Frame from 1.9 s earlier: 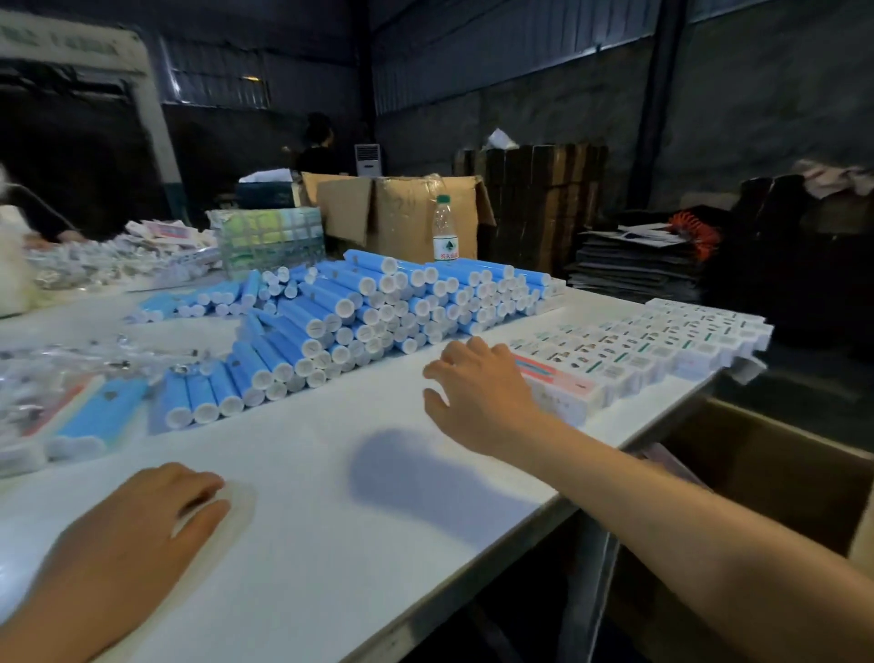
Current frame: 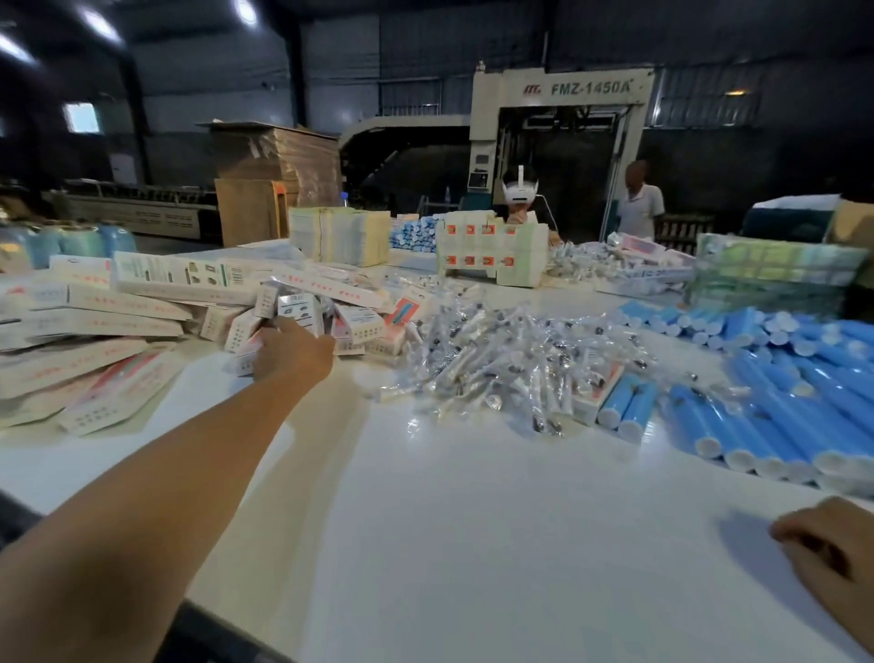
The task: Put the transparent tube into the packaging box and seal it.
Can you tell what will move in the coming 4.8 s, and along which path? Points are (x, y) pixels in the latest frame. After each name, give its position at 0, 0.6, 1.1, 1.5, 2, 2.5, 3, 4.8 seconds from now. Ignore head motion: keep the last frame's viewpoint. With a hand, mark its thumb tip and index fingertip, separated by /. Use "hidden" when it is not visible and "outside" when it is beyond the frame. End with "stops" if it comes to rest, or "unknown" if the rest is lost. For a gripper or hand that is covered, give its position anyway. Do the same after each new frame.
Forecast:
white printed packaging box: hidden (715, 501) (742, 522) (739, 537) (750, 533) (744, 521) (716, 499) hidden

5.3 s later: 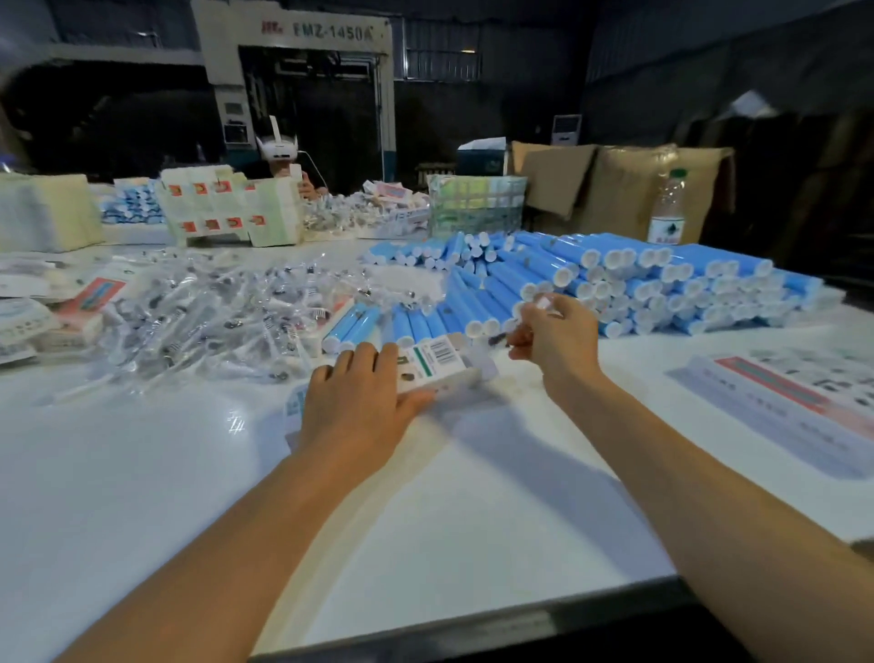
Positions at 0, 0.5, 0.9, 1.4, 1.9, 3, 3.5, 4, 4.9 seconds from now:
white printed packaging box: (389, 383) (404, 388) (390, 378) (382, 387) (382, 394) (383, 388) (382, 394) (372, 386) (407, 397)
transparent wrapped tube: (511, 332) (481, 346) hidden hidden hidden hidden hidden hidden hidden
left hand: (431, 382)/(395, 340) (447, 388)/(411, 336) (426, 374)/(385, 333) (433, 380)/(396, 327) (438, 388)/(402, 332) (437, 384)/(400, 332) (438, 391)/(404, 330) (431, 379)/(390, 323) (438, 408)/(404, 385)
right hand: (525, 316)/(527, 306) (490, 334)/(494, 338) (495, 317)/(481, 326) (465, 352)/(467, 321) (466, 358)/(459, 386) (465, 357)/(451, 356) (467, 360)/(437, 356) (455, 354)/(462, 362) (426, 405)/(403, 339)

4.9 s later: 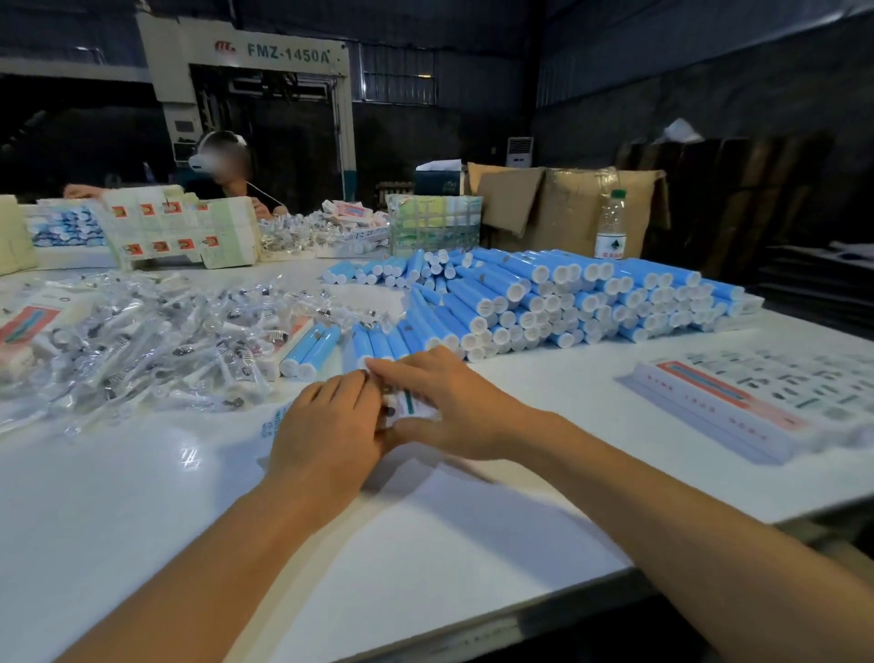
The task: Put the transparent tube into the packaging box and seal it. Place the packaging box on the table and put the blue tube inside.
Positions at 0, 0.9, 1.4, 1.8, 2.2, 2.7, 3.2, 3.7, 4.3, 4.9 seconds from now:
white printed packaging box: (369, 414) (676, 395) stops
white printed packaging box: hidden hidden hidden outside outside (70, 444) (334, 385) (349, 399) (323, 415) (311, 434)
left hand: (401, 424)/(368, 403) (423, 429)/(428, 428) (416, 429)/(419, 431) unknown
right hand: (389, 422)/(365, 357) (525, 368)/(521, 374) (403, 404)/(410, 424) unknown

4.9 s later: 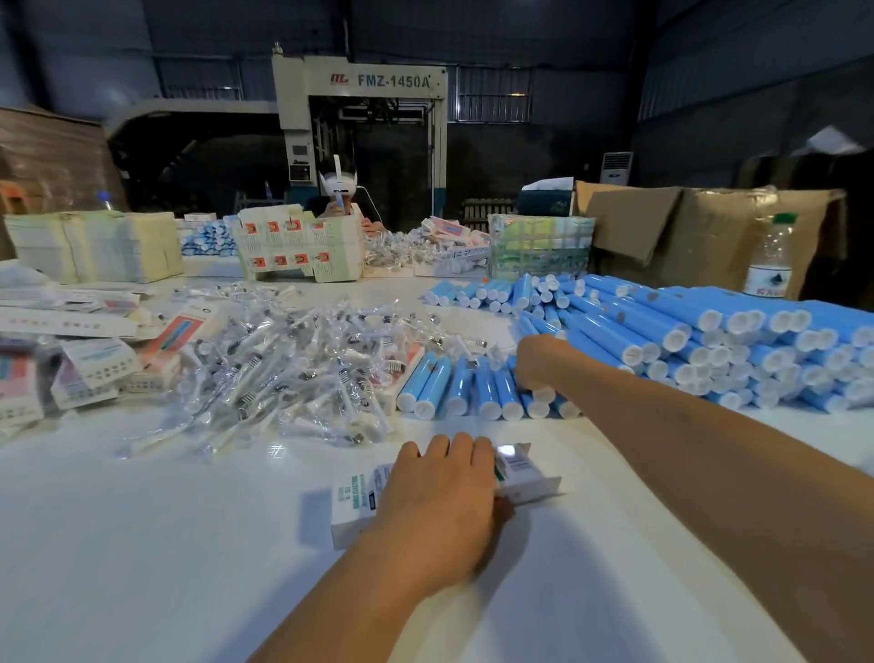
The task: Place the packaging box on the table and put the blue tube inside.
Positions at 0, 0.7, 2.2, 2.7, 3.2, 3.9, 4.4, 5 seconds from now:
white printed packaging box: (434, 492) (457, 475) hidden (438, 497) (471, 483) (456, 471) (463, 480) (463, 486)
blue tube with white cap: (533, 376) (602, 388) hidden hidden hidden hidden hidden hidden
transparent wrapped tube: hidden hidden (338, 376) (506, 351) (580, 426) hidden hidden hidden
left hand: (516, 483)/(495, 434) (540, 465)/(500, 402) unknown
right hand: (530, 372)/(535, 374) (605, 374)/(617, 349) (355, 389)/(340, 365) (507, 335)/(503, 300) (601, 410)/(610, 412) (572, 425)/(559, 438) (552, 431)/(559, 386) (563, 426)/(557, 447)

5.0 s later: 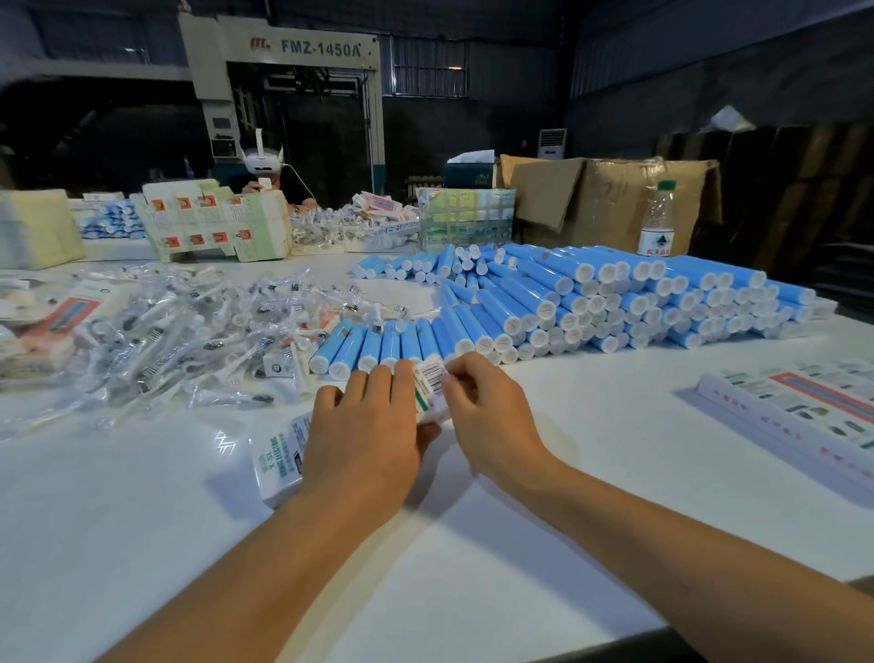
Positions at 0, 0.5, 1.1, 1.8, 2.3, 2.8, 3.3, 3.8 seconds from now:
left hand: (436, 413)/(400, 354) (425, 394)/(385, 329) (434, 410)/(415, 341) (419, 437)/(384, 367) (421, 432)/(390, 363) (418, 437)/(391, 368) (418, 449)/(392, 376) (424, 412)/(386, 342)
right hand: (444, 367)/(437, 384) (470, 340)/(484, 332) (446, 379)/(436, 377) (450, 355)/(416, 365) (455, 368)/(424, 374) (459, 391)/(430, 369) (458, 377)/(449, 394) (441, 379)/(450, 396)

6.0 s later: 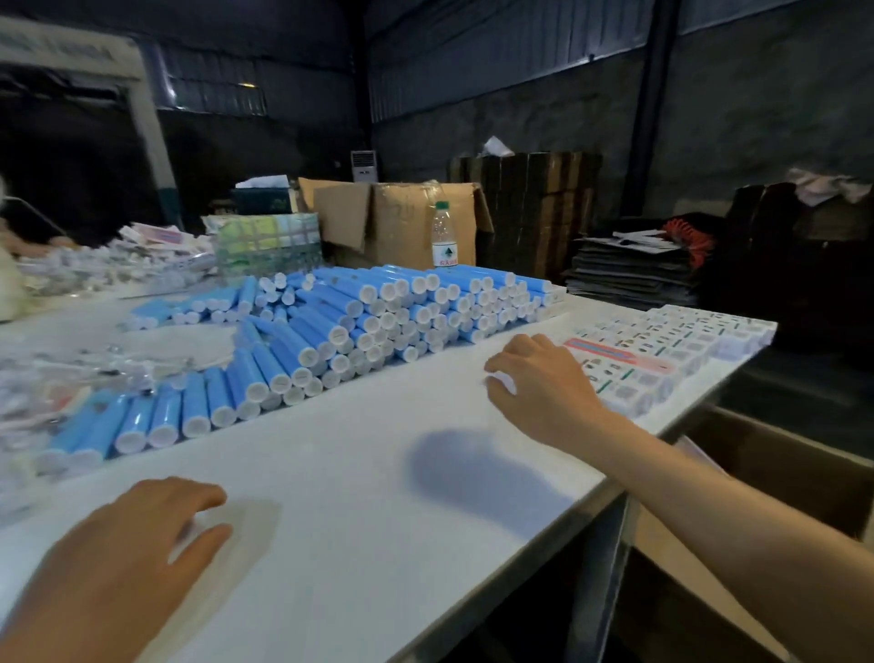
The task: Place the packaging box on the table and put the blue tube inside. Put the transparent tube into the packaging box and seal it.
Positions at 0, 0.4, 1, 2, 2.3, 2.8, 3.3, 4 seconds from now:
white printed packaging box: hidden hidden hidden outside outside (163, 478) (131, 488) (111, 551)
left hand: (226, 537)/(233, 517) (233, 513)/(236, 511) unknown
right hand: (485, 368)/(481, 359) (206, 470)/(218, 479) unknown

